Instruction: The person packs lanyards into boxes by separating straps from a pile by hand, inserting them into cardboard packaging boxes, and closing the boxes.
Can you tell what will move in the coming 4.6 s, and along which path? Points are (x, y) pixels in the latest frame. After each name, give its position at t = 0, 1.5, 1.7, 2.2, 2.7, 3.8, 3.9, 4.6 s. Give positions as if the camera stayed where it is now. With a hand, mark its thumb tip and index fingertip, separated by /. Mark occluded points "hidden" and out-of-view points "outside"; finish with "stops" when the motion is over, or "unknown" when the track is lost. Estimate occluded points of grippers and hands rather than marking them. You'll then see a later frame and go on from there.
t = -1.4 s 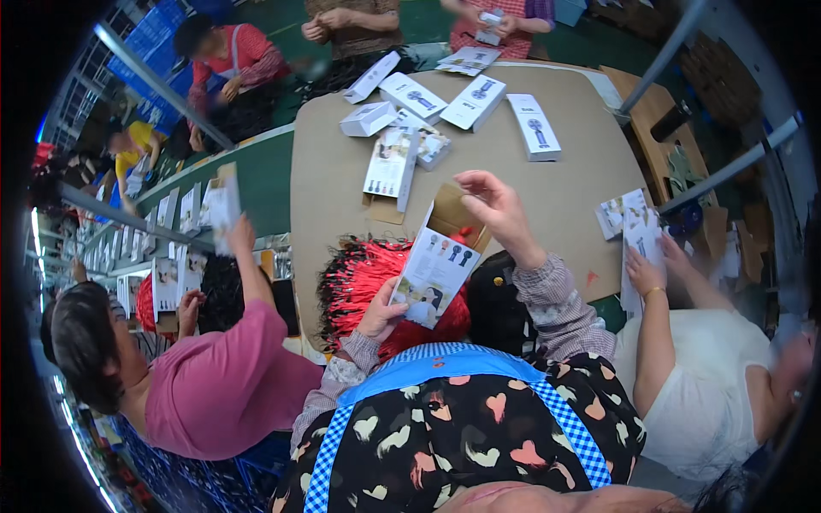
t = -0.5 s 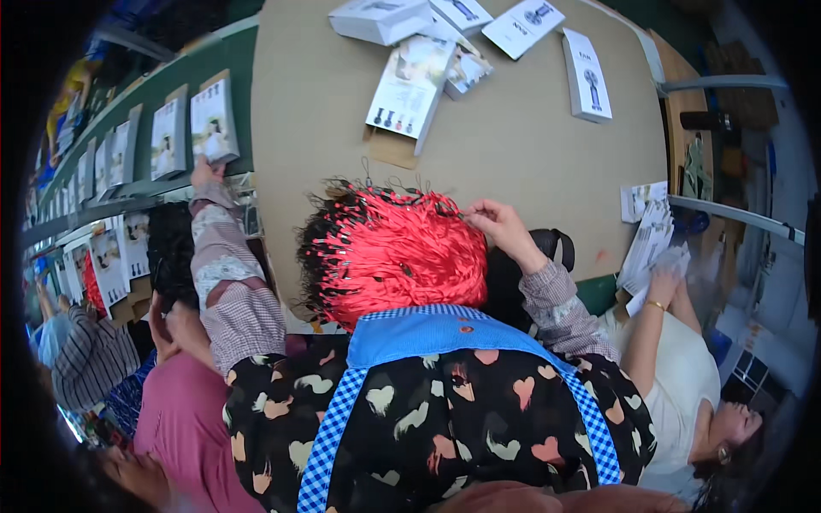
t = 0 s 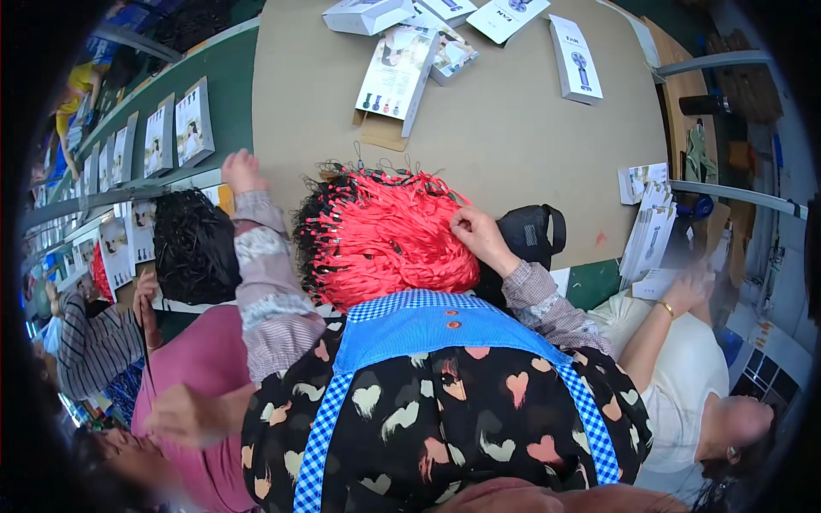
white fan packaging box: hidden (564, 136) (564, 136) (552, 128) (533, 106) (453, 242) (450, 240) (225, 108)
red lanyard: hidden (452, 237) (453, 209) (511, 141) hidden (468, 180) (456, 178) hidden
left hand: (244, 151)/(235, 151) (452, 228)/(465, 236) (414, 204)/(425, 208) (466, 203)/(471, 197) (437, 213)/(438, 202) (438, 261)/(421, 217) (436, 260)/(418, 216) (209, 161)/(209, 157)
right hand: (456, 229)/(456, 227) (445, 263)/(431, 219) (474, 215)/(469, 225) (505, 127)/(503, 126) (525, 111)/(526, 102) (455, 135)/(444, 126) (457, 137)/(447, 125) (459, 187)/(454, 184)

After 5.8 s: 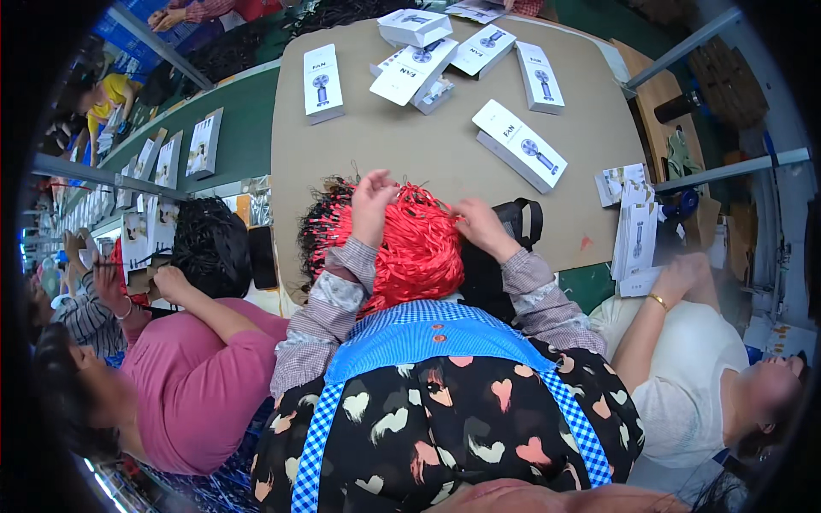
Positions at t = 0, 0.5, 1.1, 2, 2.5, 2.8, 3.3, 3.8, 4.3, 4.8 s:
white fan packaging box: hidden (570, 151) (570, 151) (551, 111) (489, 86) (420, 165) (402, 198) (255, 137) (229, 139) (200, 144)
red lanyard: (449, 210) (445, 215) (430, 189) (469, 159) (492, 142) (438, 189) (408, 157) hidden hidden hidden
left hand: (389, 188)/(386, 174) (434, 219)/(426, 180) (417, 183)/(430, 195) (433, 220)/(441, 215) (436, 202)/(399, 158) (405, 200)/(375, 176) (414, 241)/(397, 205) (275, 180)/(272, 174) (222, 174)/(217, 176) (289, 176)/(279, 168)
right hand: (458, 220)/(455, 216) (461, 214)/(459, 213) (424, 217)/(419, 200) (525, 130)/(523, 121) (484, 136)/(486, 132) (427, 179)/(425, 175) (415, 117)/(406, 112) (445, 166)/(441, 163) (445, 199)/(441, 199) (447, 213)/(448, 210)

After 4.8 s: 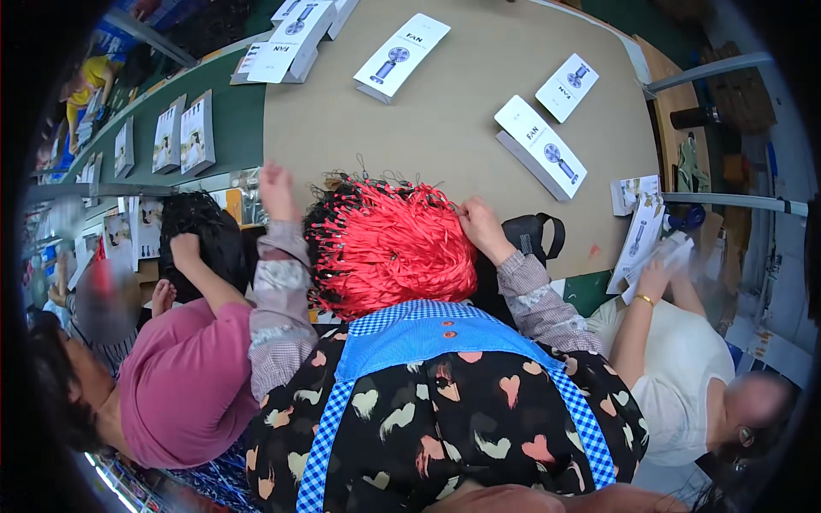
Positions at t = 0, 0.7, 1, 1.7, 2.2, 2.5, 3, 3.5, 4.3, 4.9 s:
white fan packaging box: (540, 147) (540, 147) (540, 147) (540, 147) (540, 147) (531, 147) (439, 170) (410, 205) (460, 250) (398, 223)
red lanyard: hidden (461, 210) (485, 227) (456, 191) (568, 179) (573, 176) (518, 189) (430, 214) (470, 121) hidden
left hand: (285, 170)/(274, 161) (408, 208)/(401, 177) (467, 243)/(474, 218) (419, 184)/(429, 191) (455, 227)/(464, 220) (433, 228)/(440, 224) (436, 186)/(414, 169) (407, 200)/(408, 191) (446, 259)/(429, 224) (393, 226)/(379, 191)
right hand: (460, 216)/(461, 213) (480, 215)/(479, 210) (519, 211)/(516, 206) (484, 208)/(476, 207) (575, 152)/(570, 160) (574, 154)/(576, 156) (476, 180)/(477, 183) (423, 213)/(425, 223) (481, 107)/(477, 122) (477, 158)/(477, 150)

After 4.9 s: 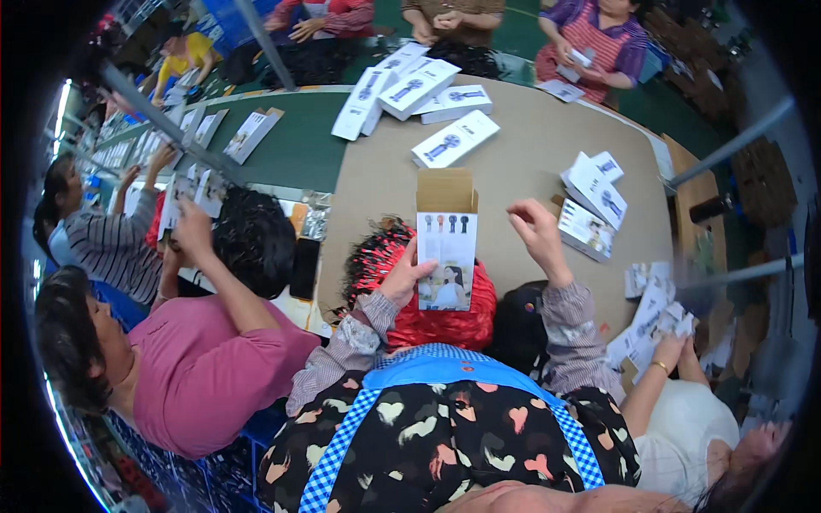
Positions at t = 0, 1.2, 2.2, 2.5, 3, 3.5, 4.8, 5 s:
white fan packaging box: (446, 246) (289, 143) (269, 149) (269, 149) (269, 149) hidden hidden hidden
white fan packaging box: hidden hidden (589, 217) (589, 217) (589, 217) (589, 217) (471, 241) (472, 253)
red lanyard: hidden hidden (501, 292) (535, 280) (493, 263) (541, 227) (531, 201) (482, 210)
left hand: (436, 262)/(430, 235) (295, 162)/(279, 154) (496, 305)/(503, 262) (491, 287)/(496, 295) (473, 256)/(480, 258) (488, 278)/(496, 274) (454, 284)/(441, 250) (456, 295)/(445, 261)
right hand: (512, 219)/(513, 212) (475, 289)/(477, 287) (512, 296)/(513, 293) (598, 262)/(595, 254) (494, 275)/(484, 268) (538, 227)/(539, 220) (525, 185)/(515, 183) (487, 205)/(479, 188)

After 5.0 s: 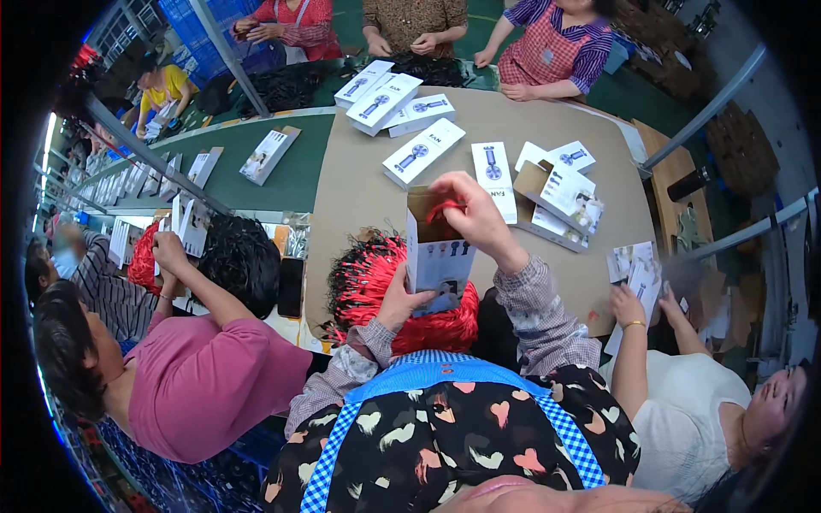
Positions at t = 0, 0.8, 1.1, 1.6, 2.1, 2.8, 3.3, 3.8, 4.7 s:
white fan packaging box: (440, 251) (293, 176) (280, 171) (270, 169) (270, 169) (270, 169) (270, 169) hidden hidden
white fan packaging box: (564, 195) (564, 195) (564, 195) (564, 195) (564, 195) (564, 195) (549, 196) (532, 176) (447, 259)
red lanyard: hidden hidden hidden hidden (503, 275) (460, 234) (522, 215) (512, 197) (481, 171)
left hand: (434, 296)/(421, 265) (275, 199)/(276, 200) (279, 203)/(261, 207) (357, 226)/(345, 212) (479, 303)/(485, 293) (426, 230)/(434, 236) (452, 276)/(460, 273) (449, 270)/(437, 247) (441, 290)/(428, 264)
right hand: (449, 204)/(438, 189) (469, 269)/(467, 266) (462, 290)/(460, 288) (453, 285)/(454, 282) (530, 250)/(526, 246) (493, 240)/(483, 242) (527, 213)/(532, 201) (518, 200)/(517, 196) (499, 158)/(484, 161)

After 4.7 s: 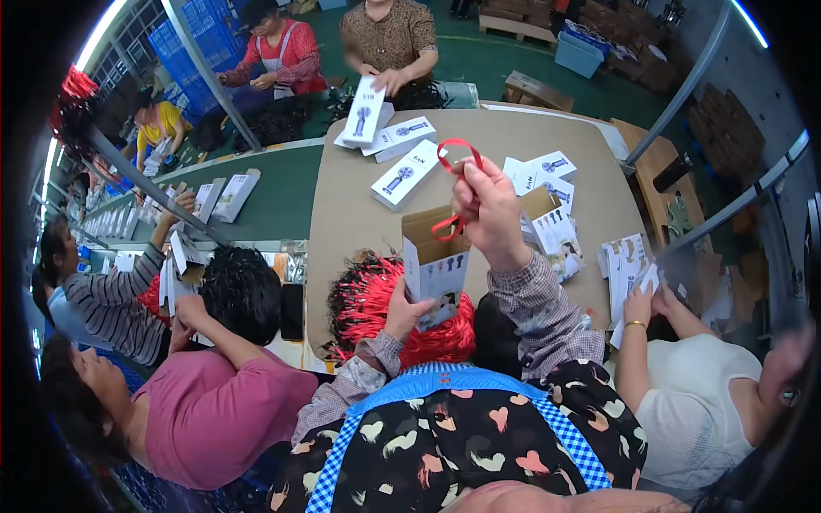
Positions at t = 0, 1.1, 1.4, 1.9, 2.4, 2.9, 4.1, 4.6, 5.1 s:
white fan packaging box: (436, 269) (304, 199) (277, 196) (274, 190) (283, 157) (283, 157) (283, 157) (283, 157) hidden
white fan packaging box: hidden hidden (514, 186) (514, 186) (514, 186) (514, 186) (514, 186) (504, 190) (448, 222)
red lanyard: hidden hidden hidden hidden hidden (479, 284) (508, 272) (537, 203) (454, 265)
left hand: (434, 301)/(420, 276) (297, 215)/(293, 213) (263, 217)/(263, 213) (278, 213)/(263, 205) (348, 241)/(336, 224) (472, 310)/(481, 291) (475, 298)/(485, 294) (455, 298)/(463, 296) (419, 261)/(405, 248)
right hand: (469, 166)/(456, 170) (470, 267)/(467, 265) (472, 268)/(471, 269) (456, 305)/(458, 304) (449, 325)/(449, 320) (499, 268)/(499, 265) (518, 248)/(515, 260) (526, 205)/(537, 207) (446, 271)/(451, 265)

